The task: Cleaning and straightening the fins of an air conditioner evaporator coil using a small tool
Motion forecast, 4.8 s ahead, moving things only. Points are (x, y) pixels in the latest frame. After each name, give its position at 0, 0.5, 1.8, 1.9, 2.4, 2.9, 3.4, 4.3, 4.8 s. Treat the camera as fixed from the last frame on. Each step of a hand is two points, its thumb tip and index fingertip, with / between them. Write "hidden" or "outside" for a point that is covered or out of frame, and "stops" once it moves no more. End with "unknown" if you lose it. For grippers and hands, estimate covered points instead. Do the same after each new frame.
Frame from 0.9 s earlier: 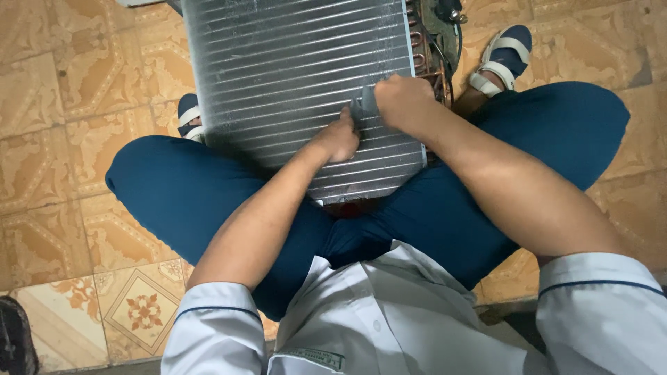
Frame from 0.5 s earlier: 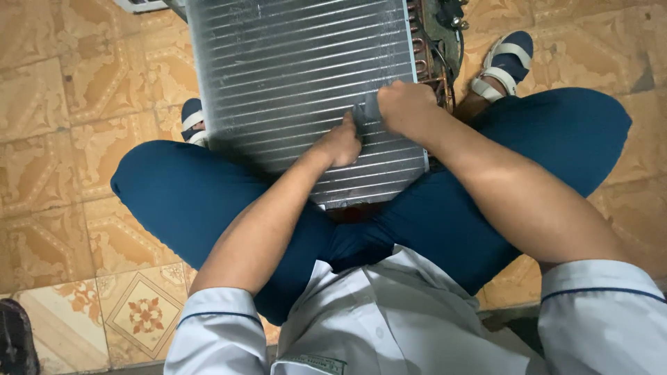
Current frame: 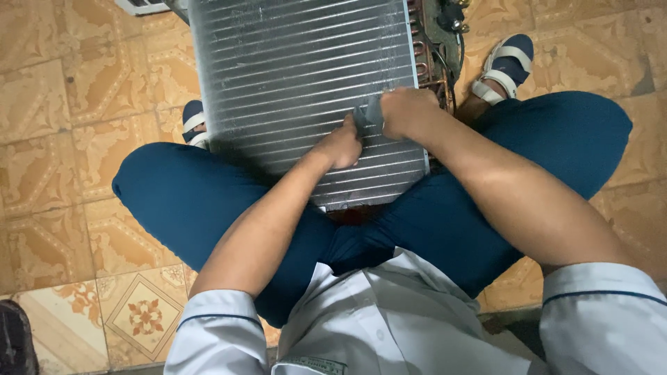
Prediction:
flat gray metal scraper: (376, 108) (373, 109) (373, 103) (373, 103) (380, 114) (387, 95) (388, 88) (388, 99) (389, 102)
left hand: (358, 140)/(348, 119) (358, 139)/(348, 118) (356, 135)/(346, 113) (357, 136)/(346, 113) (356, 142)/(349, 119) (355, 139)/(343, 102) (352, 137)/(337, 117) (345, 128)/(340, 118) (341, 131)/(341, 119)
right hand: (393, 120)/(396, 119) (387, 116)/(392, 122) (392, 108)/(394, 115) (394, 109)/(395, 117) (403, 118)/(405, 122) (410, 98)/(408, 104) (414, 95)/(414, 98) (417, 98)/(416, 101) (416, 110)/(417, 104)

